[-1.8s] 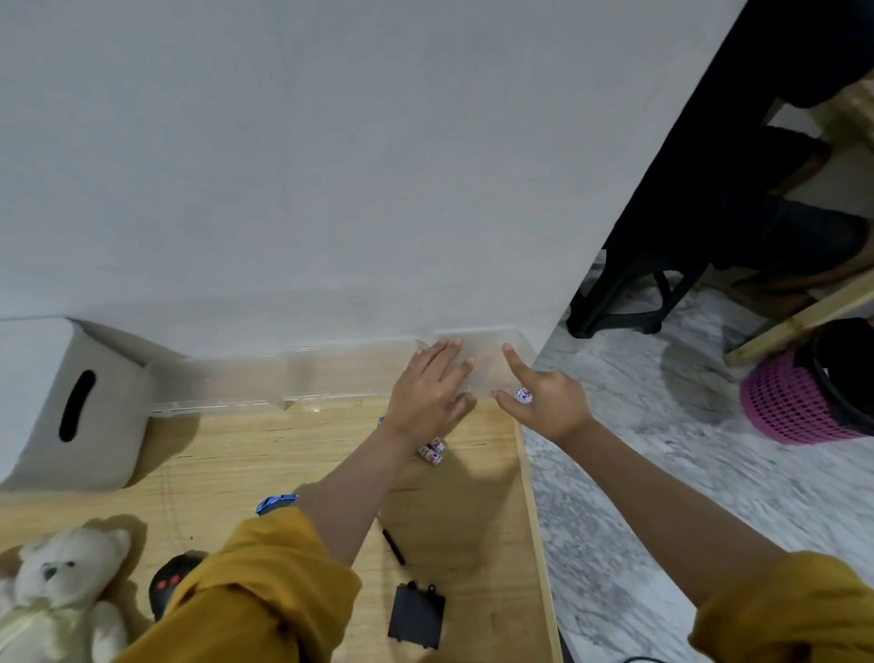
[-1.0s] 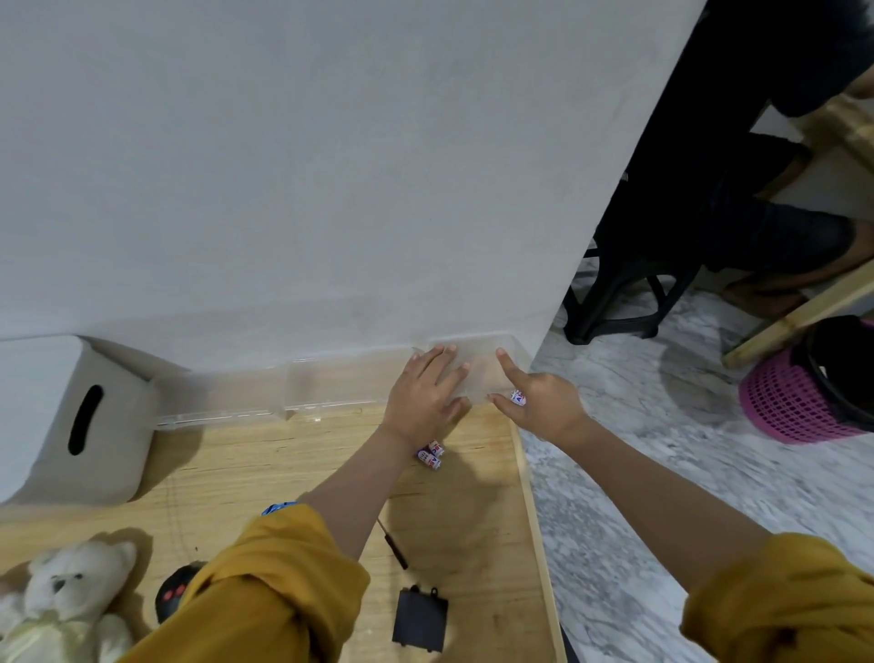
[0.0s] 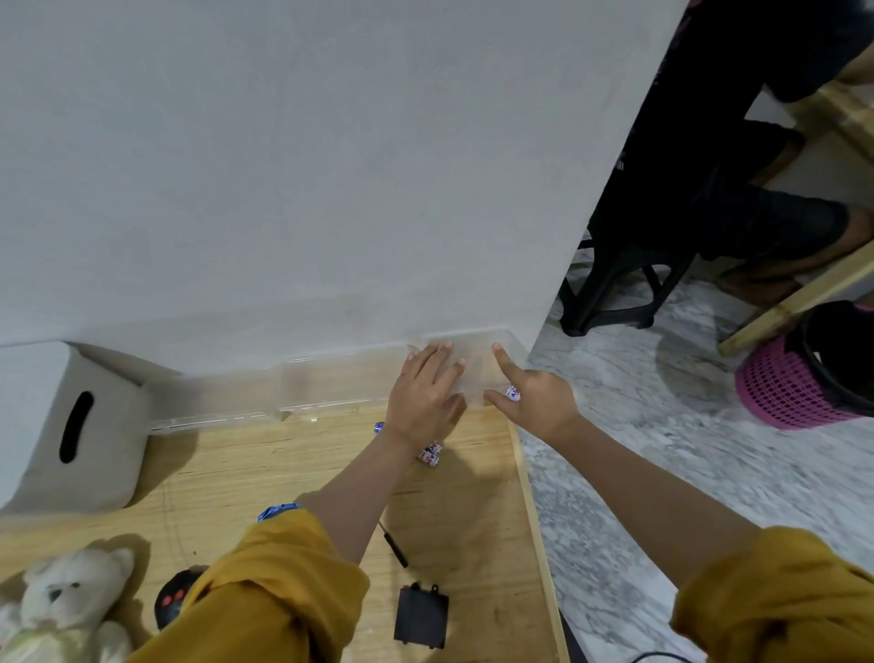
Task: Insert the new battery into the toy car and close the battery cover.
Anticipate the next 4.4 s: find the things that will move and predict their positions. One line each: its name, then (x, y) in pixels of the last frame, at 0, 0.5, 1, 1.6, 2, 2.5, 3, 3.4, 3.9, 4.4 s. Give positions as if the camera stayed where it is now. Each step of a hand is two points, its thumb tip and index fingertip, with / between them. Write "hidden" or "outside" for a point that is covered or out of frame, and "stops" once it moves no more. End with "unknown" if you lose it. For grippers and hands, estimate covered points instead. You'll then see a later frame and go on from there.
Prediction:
bunch of blue-and-white batteries: (513, 392) (525, 364) (489, 354) (440, 390) (477, 386) stops
small clear box lid: (470, 361) (475, 345) (466, 321) (466, 319) (472, 337) (473, 360) stops
blue toy car: (279, 513) (279, 513) (279, 513) (279, 513) (279, 513) (279, 513) (279, 513) (279, 513) (279, 513) (298, 580)
blue-and-white AA battery: hidden hidden hidden hidden hidden hidden hidden hidden (383, 428) (381, 453)
left hand: (458, 394)/(456, 370) (463, 391)/(445, 342) (469, 409)/(423, 309) (476, 394)/(423, 309) (472, 389)/(438, 337) (440, 392)/(449, 377) (443, 392)/(446, 379) (421, 429)/(415, 374) (311, 577)/(267, 512) (305, 659)/(263, 538)
right hand: (487, 405)/(495, 352) (486, 368)/(507, 323) (455, 349)/(483, 345) (453, 362)/(461, 360) (496, 351)/(491, 331) (470, 405)/(468, 377) (475, 397)/(472, 375) (461, 421)/(453, 401) (386, 452)/(392, 426) (381, 457)/(392, 451)

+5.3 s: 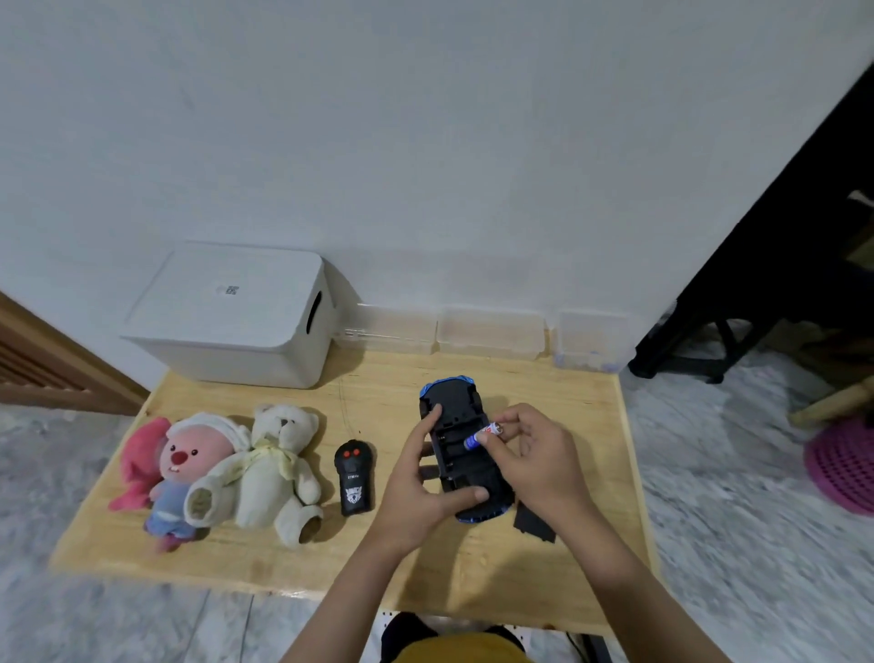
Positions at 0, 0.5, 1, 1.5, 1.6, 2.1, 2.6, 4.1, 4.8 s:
blue toy car: (466, 450) (465, 449) (462, 446) (437, 426) (434, 422) (441, 408) (458, 403) (447, 383) (433, 383)
blue-and-white AA battery: (482, 436) (476, 425) (464, 427) (438, 409) (434, 404) (434, 393) (453, 386) (440, 366) (428, 371)
blue-and-white AA battery: hidden hidden hidden hidden hidden hidden (512, 374) (462, 379) (446, 393)
left hand: (487, 498)/(445, 408) (478, 507)/(439, 408) (489, 513)/(442, 408) (478, 488)/(421, 388) (476, 482)/(417, 384) (470, 463)/(419, 372) (482, 451)/(440, 363) (480, 428)/(426, 348) (469, 441)/(409, 353)
right hand: (480, 434)/(490, 425) (473, 421)/(492, 416) (467, 423)/(482, 429) (447, 417)/(468, 434) (446, 414)/(465, 430) (439, 388)/(466, 396) (505, 330)/(490, 358) (465, 372)/(475, 361) (450, 389)/(461, 379)

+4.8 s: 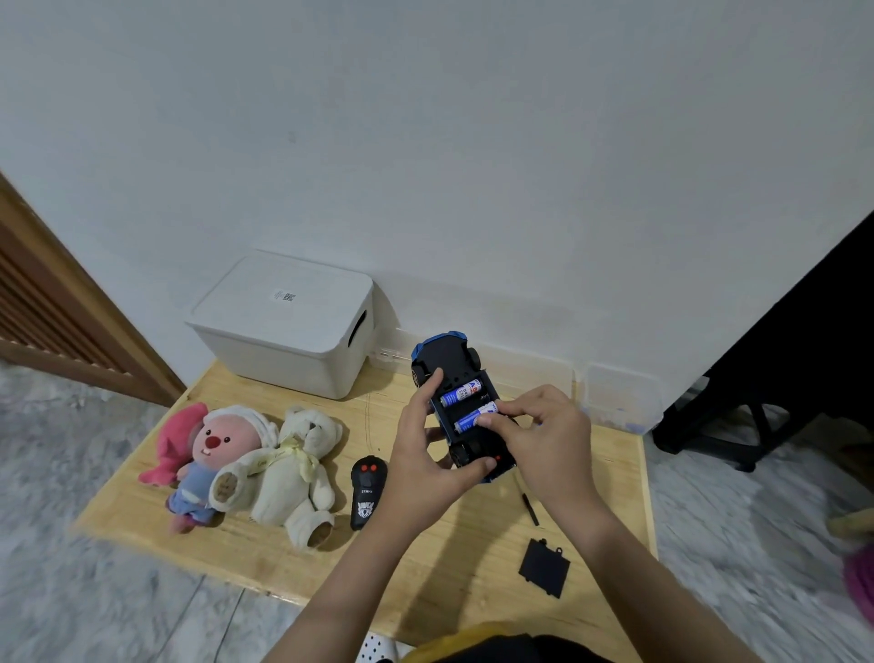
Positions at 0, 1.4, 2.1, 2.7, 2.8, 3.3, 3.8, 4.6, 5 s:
blue toy car: (463, 406) (466, 440) (471, 423) (470, 445) (469, 458) (471, 499) (474, 497) (485, 485) (482, 478)
blue-and-white AA battery: (462, 392) (455, 424) (464, 405) (467, 430) (466, 442) (471, 482) (472, 481) hidden hidden
blue-and-white AA battery: (475, 417) (472, 448) (474, 431) (472, 456) (471, 469) (473, 511) (477, 509) hidden hidden
blue-and-white AA battery: hidden (481, 424) (466, 418) (470, 442) (469, 455) (471, 496) (475, 494) hidden hidden
black battery cover: (545, 567) (545, 567) (545, 567) (545, 567) (545, 567) (544, 561) (541, 495) (488, 479) (482, 470)
left hand: (491, 466)/(448, 372) (493, 494)/(450, 400) (494, 471)/(458, 383) (480, 496)/(460, 409) (477, 509)/(462, 420) (475, 553)/(465, 460) (480, 554)/(467, 456) (485, 541)/(472, 448) (482, 532)/(464, 442)
right hand: (480, 414)/(491, 405) (474, 423)/(464, 413) (477, 417)/(462, 414) (531, 447)/(511, 430) (560, 485)/(549, 468) (543, 590)/(564, 561) (556, 500)/(565, 493) (506, 476)/(507, 453) (495, 472)/(495, 447)

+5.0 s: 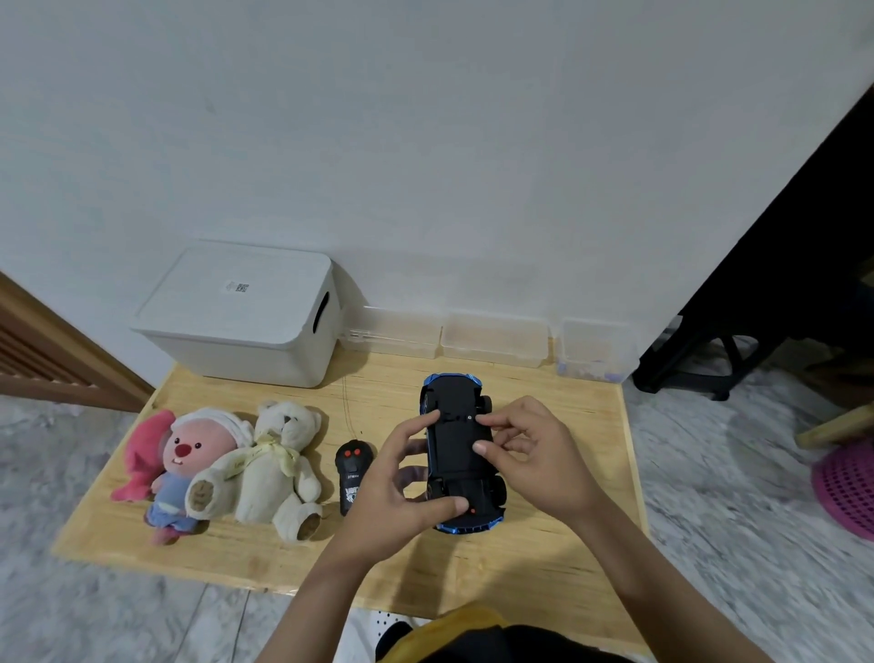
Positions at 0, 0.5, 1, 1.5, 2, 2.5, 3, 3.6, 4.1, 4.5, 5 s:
blue toy car: (462, 452) (454, 442) (435, 450) (393, 457) (389, 433) (382, 340) (387, 333) (386, 338) (390, 343) (389, 348) (387, 351)
black battery cover: (460, 446) (453, 439) (436, 447) (393, 452) (380, 423) (365, 323) (366, 319) (362, 323) (363, 327) (360, 331) (352, 337)
small black screwdriver: hidden hidden hidden (517, 464) (457, 387) (438, 302) (441, 295) (440, 299) (425, 284) (422, 280) (412, 278)
left hand: (466, 506)/(441, 419) (440, 435)/(442, 431) (415, 441)/(420, 425) (377, 447)/(384, 419) (369, 412)/(377, 375) (368, 329)/(368, 284) (380, 327)/(374, 275) (380, 328)/(371, 275) (380, 338)/(373, 284) stops
right hand: (476, 444)/(472, 419) (473, 433)/(464, 411) (471, 440)/(463, 419) (519, 469)/(516, 471) (455, 382)/(445, 382) (433, 290)/(426, 293) (435, 286)/(430, 282) (426, 291)/(425, 287) (410, 282)/(402, 265) (418, 271)/(421, 245) (415, 268)/(410, 238)

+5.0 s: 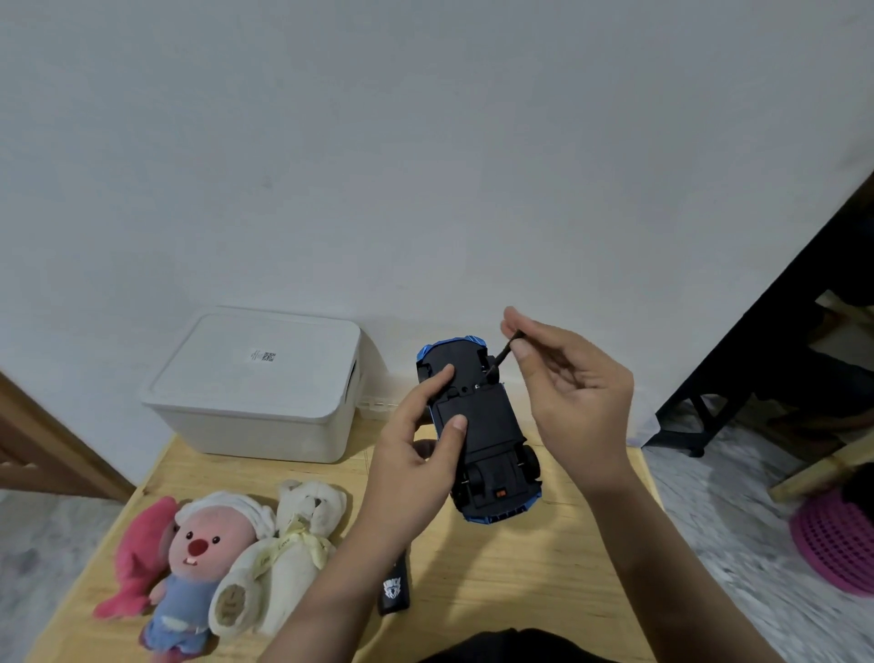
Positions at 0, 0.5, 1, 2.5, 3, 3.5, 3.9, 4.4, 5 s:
blue toy car: (479, 429) (472, 428) (475, 428) (465, 427) (463, 432) (486, 450) (490, 454) (493, 461) (487, 453)
black battery cover: (482, 420) (475, 418) (478, 419) (468, 417) (467, 423) (490, 444) (494, 447) (497, 454) (489, 446)
small black screwdriver: (503, 354) (499, 356) (502, 352) (494, 362) (491, 368) (506, 362) (516, 368) (512, 375) (510, 363)
left hand: (460, 416)/(461, 364) (451, 416)/(449, 367) (455, 415)/(455, 365) (446, 415)/(443, 363) (447, 418)/(447, 367) (467, 438)/(470, 386) (473, 441)/(477, 389) (474, 448)/(477, 396) (469, 440)/(472, 389)
right hand: (514, 345)/(514, 318) (512, 340)/(521, 321) (504, 349)/(515, 313) (501, 353)/(519, 332) (498, 359)/(500, 344) (490, 363)/(499, 343) (507, 367)/(516, 337) (502, 375)/(501, 346) (501, 363)/(503, 338)

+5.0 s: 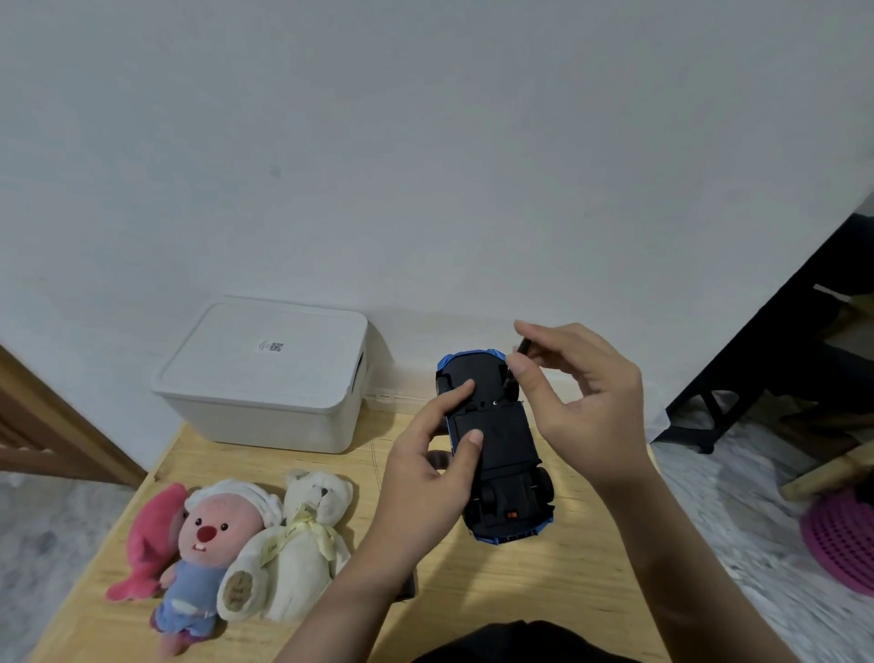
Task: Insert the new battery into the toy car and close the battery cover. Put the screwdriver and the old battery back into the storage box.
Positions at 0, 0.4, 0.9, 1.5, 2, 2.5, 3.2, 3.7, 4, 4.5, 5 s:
blue toy car: (494, 444) (487, 437) (462, 432) (468, 440) (477, 449) (473, 515) stops
black battery cover: (497, 437) (490, 430) (466, 425) (472, 433) hidden hidden hidden hidden hidden hidden hidden
small black screwdriver: (520, 354) (517, 364) (508, 402) (493, 408) (505, 429) (554, 460) (513, 428) (459, 375) (460, 363) (471, 341) (436, 393)
long clear box lid: hidden hidden hidden hidden hidden (423, 383) (423, 383) (423, 383) (427, 373) (429, 354) (431, 357)
left hand: (477, 432)/(480, 380) (469, 424)/(470, 374) (450, 418)/(448, 373) (446, 432)/(445, 375) (473, 443)/(454, 386) (500, 502)/(482, 456) (468, 455)/(449, 412) (411, 394)/(409, 354) (408, 396)/(407, 358) (414, 405)/(395, 357) (414, 405)/(399, 341)
right hand: (511, 354)/(513, 329) (506, 358)/(516, 338) (511, 416)/(517, 405) (498, 430)/(495, 428) (503, 445)/(498, 444) (551, 472)/(548, 473) (519, 442)/(510, 436) (444, 402)/(459, 369) (447, 383)/(457, 357) (454, 354)/(468, 344) (440, 394)/(444, 383)

